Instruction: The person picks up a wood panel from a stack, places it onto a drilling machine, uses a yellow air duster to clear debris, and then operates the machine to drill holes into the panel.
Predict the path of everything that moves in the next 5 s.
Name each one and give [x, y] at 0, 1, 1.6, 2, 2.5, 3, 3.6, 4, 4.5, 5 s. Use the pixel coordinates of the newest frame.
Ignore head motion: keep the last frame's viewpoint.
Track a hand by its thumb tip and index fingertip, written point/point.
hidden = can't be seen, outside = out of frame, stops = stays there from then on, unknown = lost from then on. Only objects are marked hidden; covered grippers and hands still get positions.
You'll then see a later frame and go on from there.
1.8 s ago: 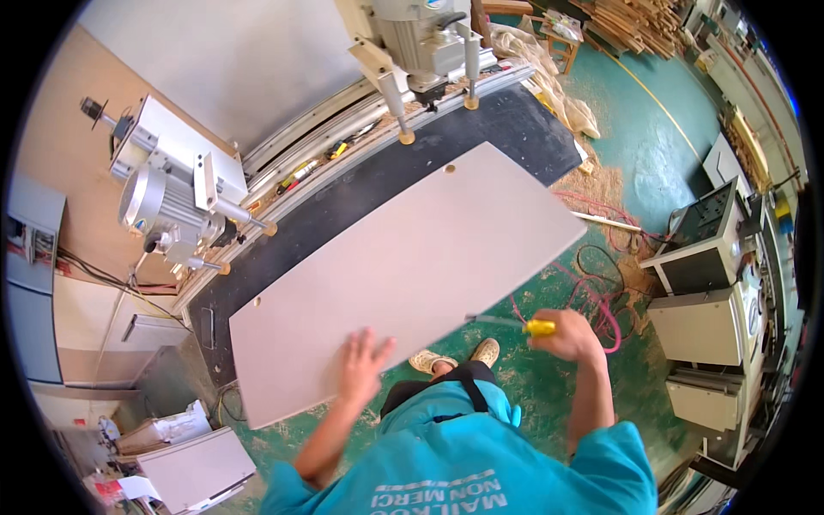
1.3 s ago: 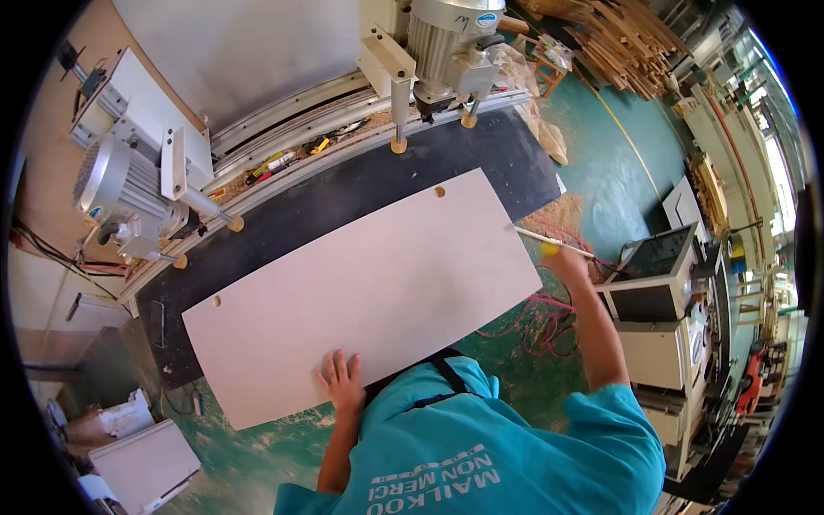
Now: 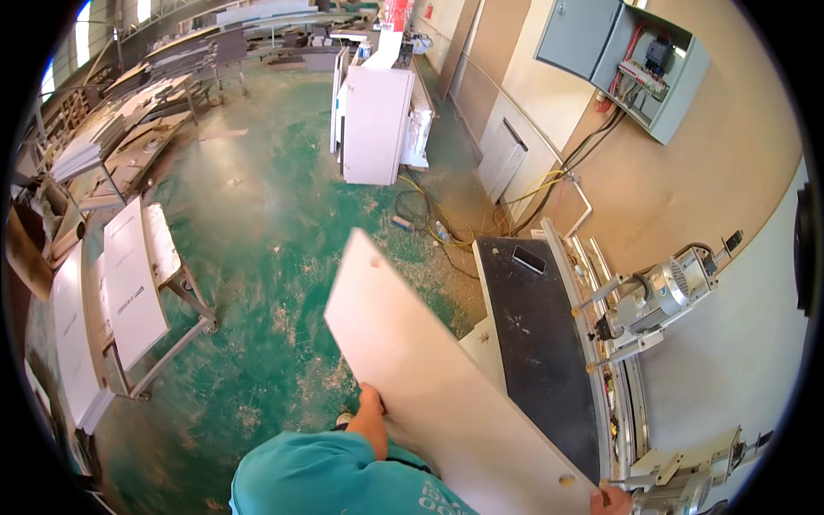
light grey wood panel with two drilled holes: [438, 393] [343, 229] [350, 162] [374, 133] [387, 129] [384, 123] stops
left hand: [373, 376]/[381, 387] [330, 225]/[341, 230] [336, 148]/[346, 148] [341, 134]/[348, 136] [356, 130]/[361, 133] [356, 125]/[363, 127] [353, 123]/[364, 126] [355, 125]/[361, 132] [353, 121]/[352, 125] [353, 100]/[351, 115]
right hand: [598, 502]/[608, 489] [425, 193]/[405, 178] [372, 123]/[349, 118] [386, 105]/[370, 102] [402, 96]/[388, 93] [398, 91]/[384, 89] [393, 94]/[383, 93] [392, 95]/[383, 93] [392, 94]/[384, 90] [391, 101]/[382, 100]

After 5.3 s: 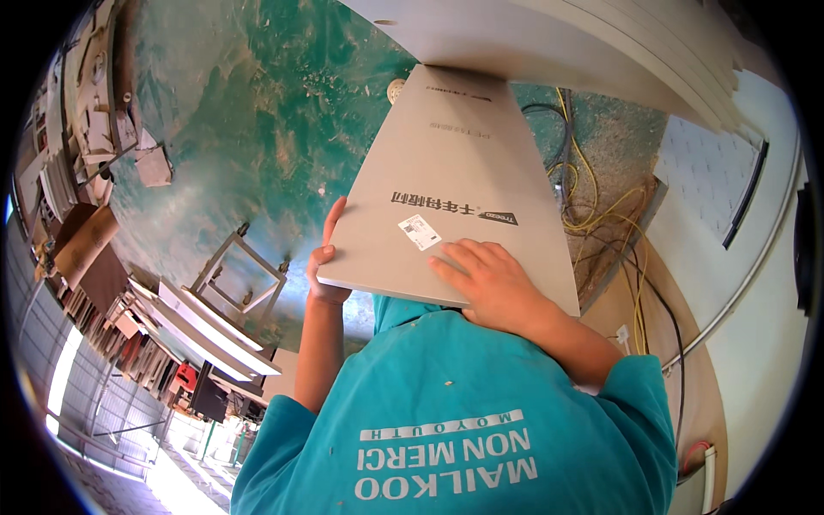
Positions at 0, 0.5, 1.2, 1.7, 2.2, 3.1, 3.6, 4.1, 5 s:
light grey wood panel with two drilled holes: [453, 178] [463, 170] [496, 48] [514, 55] [487, 45] [496, 56] stops
left hand: [329, 248]/[345, 199] [324, 229]/[345, 175] [351, 110]/[363, 96] [496, 34]/[467, 28] [364, 176]/[353, 168] [346, 276]/[348, 274] [328, 236]/[327, 231] [349, 212]/[344, 202] [375, 257]/[371, 250]
right hand: [464, 299]/[439, 261] [483, 287]/[459, 259] [528, 68]/[520, 53] [489, 179]/[487, 165] [528, 78]/[523, 59] outside [528, 49]/outside [628, 90]/[664, 1] [347, 14]/outside

